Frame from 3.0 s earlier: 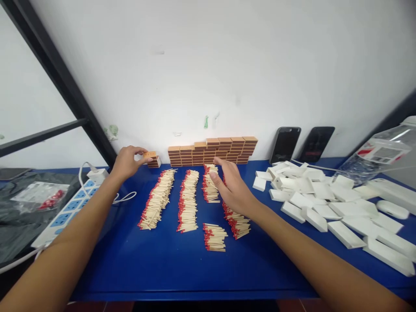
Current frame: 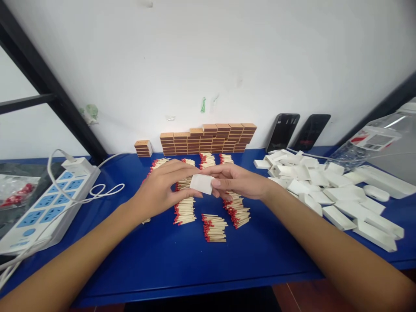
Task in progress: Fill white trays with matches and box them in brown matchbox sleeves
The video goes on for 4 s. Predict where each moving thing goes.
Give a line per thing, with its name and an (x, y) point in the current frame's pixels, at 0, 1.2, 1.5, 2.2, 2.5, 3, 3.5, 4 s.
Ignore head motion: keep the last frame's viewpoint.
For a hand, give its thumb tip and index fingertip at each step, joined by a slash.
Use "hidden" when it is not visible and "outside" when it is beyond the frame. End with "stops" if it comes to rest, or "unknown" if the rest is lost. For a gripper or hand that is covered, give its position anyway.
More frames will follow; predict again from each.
small white matchbox tray: (202, 184) (194, 183) (195, 185) (201, 197) (202, 196) (204, 194) (200, 185) (201, 186)
small bunch of red-tipped matches: hidden (216, 208) (217, 199) (205, 196) (205, 195) (206, 194) (201, 184) (203, 185)
left hand: (202, 195)/(204, 175) (191, 190)/(190, 177) (193, 193)/(192, 181) (205, 205)/(201, 200) (204, 205)/(199, 197) (205, 206)/(200, 193) (200, 194)/(194, 180) (201, 196)/(195, 183)
right hand: (210, 184)/(195, 179) (214, 216)/(218, 216) (214, 207)/(219, 208) (206, 200)/(205, 199) (210, 197)/(207, 199) (208, 190)/(214, 194) (208, 186)/(212, 190) (205, 181)/(213, 186)

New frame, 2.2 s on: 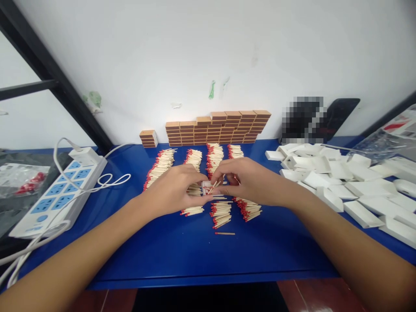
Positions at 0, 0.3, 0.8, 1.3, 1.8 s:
small white matchbox tray: (209, 188) (210, 187) (212, 185) (208, 175) (209, 176)
small bunch of red-tipped matches: (213, 186) (214, 186) (214, 184) (209, 175) (211, 175)
left hand: (213, 196)/(208, 191) (212, 196)/(207, 187) (213, 197)/(208, 183) (208, 185)/(201, 171) (209, 187)/(203, 173)
right hand: (214, 190)/(213, 190) (218, 188)/(215, 190) (216, 181)/(223, 185) (216, 177)/(221, 181) (214, 171)/(222, 176)

